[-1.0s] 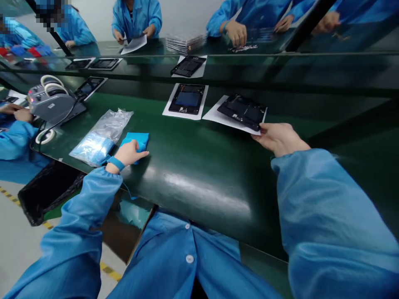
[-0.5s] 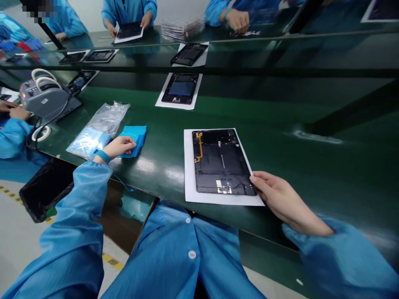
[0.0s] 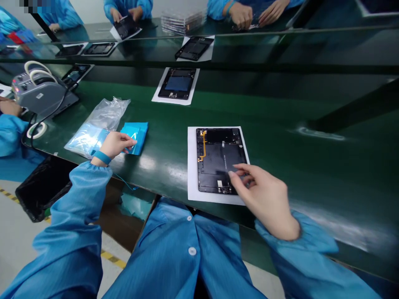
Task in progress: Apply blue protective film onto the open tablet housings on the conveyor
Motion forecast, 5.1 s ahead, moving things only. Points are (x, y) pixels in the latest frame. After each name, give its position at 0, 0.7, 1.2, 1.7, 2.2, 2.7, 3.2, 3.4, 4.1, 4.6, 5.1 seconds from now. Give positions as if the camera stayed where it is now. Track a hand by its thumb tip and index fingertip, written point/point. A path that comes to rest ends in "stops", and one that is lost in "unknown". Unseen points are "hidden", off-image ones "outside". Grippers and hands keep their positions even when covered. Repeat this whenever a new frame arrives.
blue protective film: (130, 140) (155, 157) (157, 155) (137, 112) (158, 145) (188, 170) (224, 153) (233, 148) (225, 158) (228, 161) (228, 161)
pale blue film backing sheet: hidden hidden hidden (128, 200) (145, 193) hidden hidden hidden hidden hidden hidden
left hand: (138, 142)/(133, 144) (160, 158)/(157, 161) (164, 158)/(160, 163) (125, 116)/(120, 121) (153, 157)/(146, 160) (187, 170)/(190, 164) (201, 156)/(193, 152) (198, 175)/(187, 177) (193, 162)/(189, 166) stops
right hand: (233, 174)/(234, 167) (154, 159)/(155, 153) (163, 170)/(158, 160) (135, 215)/(135, 217) (153, 201)/(149, 198) (204, 174)/(193, 167) (242, 154)/(244, 156) (249, 148)/(254, 149) (235, 157)/(241, 157) stops

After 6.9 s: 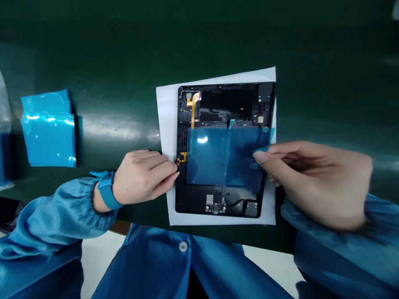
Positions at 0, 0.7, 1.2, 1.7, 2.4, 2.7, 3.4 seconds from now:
black tablet housing on white sheet: (224, 149) (224, 149) (224, 149) (224, 149) (224, 149) (224, 149) (214, 152)
blue protective film: (226, 157) (267, 194) (244, 196) (235, 198) (239, 213) (238, 198) (224, 176)
left hand: (176, 170)/(171, 174) (221, 160)/(242, 156) (186, 144)/(188, 102) (193, 152)/(190, 105) (193, 152)/(191, 104) (191, 149)/(188, 102) (226, 86)/(220, 72)
right hand: (252, 155)/(258, 152) (299, 138)/(292, 143) (205, 188)/(195, 163) (200, 184)/(198, 154) (228, 193)/(224, 163) (231, 178)/(242, 139) (258, 185)/(265, 163)

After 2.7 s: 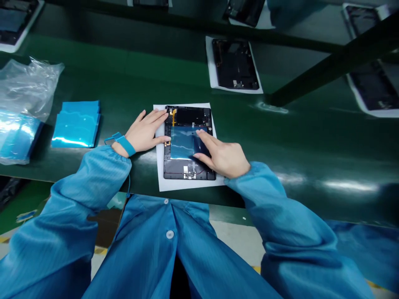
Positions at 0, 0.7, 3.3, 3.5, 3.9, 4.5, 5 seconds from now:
black tablet housing on white sheet: (189, 142) (186, 145) (112, 31) stops
black tablet housing on white sheet: (235, 64) (235, 64) (197, 127) (191, 146) stops
blue protective film: (190, 142) (189, 145) (112, 31) stops
blue protective film: hidden hidden hidden hidden (82, 129) (141, 167) (77, 93)
left hand: (171, 138)/(168, 114) (187, 108)/(184, 102) (107, 129)/(95, 125) (101, 130)/(91, 131) (92, 125)/(83, 133) (152, 168)/(137, 178) (52, 97)/(43, 116)
right hand: (195, 155)/(198, 132) (210, 159)/(213, 148) (217, 145)/(218, 150) (214, 161)/(216, 160) (185, 176)/(186, 167) (143, 191)/(143, 164) (107, 211)/(107, 213)

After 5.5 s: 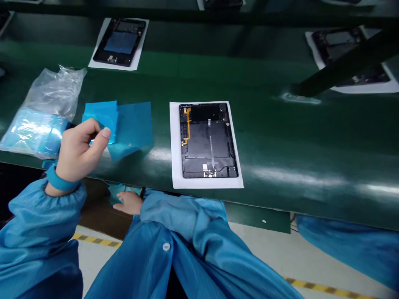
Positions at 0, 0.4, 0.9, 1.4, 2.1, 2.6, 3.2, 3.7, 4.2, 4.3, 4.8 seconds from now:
blue protective film: (125, 129) (163, 154) (176, 174) (209, 135) (212, 140) stops
left hand: (108, 134)/(98, 145) (163, 176)/(155, 187) (164, 167)/(164, 165) (184, 138)/(183, 120) (180, 151)/(180, 152) stops
right hand: (106, 203)/(113, 199) (160, 185)/(157, 167) (192, 171)/(183, 159) (221, 133)/(227, 137) (220, 135)/(227, 137) stops

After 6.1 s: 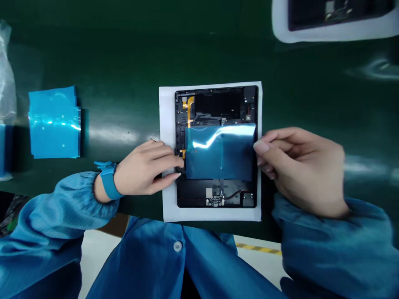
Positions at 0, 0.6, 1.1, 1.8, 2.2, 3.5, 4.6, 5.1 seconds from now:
black tablet housing on white sheet: (216, 147) (216, 147) (216, 147) (216, 147) (216, 147) (226, 178) hidden hidden
blue protective film: (220, 152) (259, 193) (249, 222) (231, 182) (251, 223) hidden hidden hidden
left hand: (179, 173)/(182, 167) (223, 155)/(239, 150) (183, 134)/(181, 101) (186, 133)/(182, 101) (185, 133)/(181, 101) (190, 110)/(191, 92) (154, 72)/(149, 54) (182, 105)/(172, 85)
right hand: (249, 144)/(257, 143) (279, 136)/(271, 150) (201, 163)/(194, 138) (199, 211)/(197, 175) (222, 177)/(230, 142) (224, 208)/(216, 188) (353, 37)/(306, 78) outside

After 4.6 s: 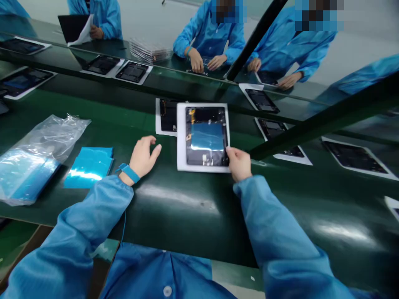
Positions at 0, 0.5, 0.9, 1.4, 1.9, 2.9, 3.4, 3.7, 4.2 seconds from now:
black tablet housing on white sheet: (206, 136) (204, 122) (197, 130) stops
black tablet housing on white sheet: (170, 115) (170, 115) (166, 116) (170, 128) (192, 191) (190, 188) stops
blue protective film: (206, 136) (201, 118) (197, 130) stops
blue protective film: hidden hidden hidden hidden hidden (147, 210) (118, 184) (100, 167) (148, 204)
left hand: (158, 146)/(157, 140) (170, 161)/(165, 152) (170, 160)/(165, 151) (159, 152)/(160, 147) (109, 176)/(99, 174) (151, 230)/(141, 239) unknown
right hand: (226, 146)/(222, 156) (206, 126)/(210, 124) (181, 124)/(186, 121) (186, 132)/(189, 138) (215, 208)/(214, 208) (147, 245)/(148, 228) (92, 274)/(96, 273) (87, 243)/(92, 228) (147, 242)/(147, 220)

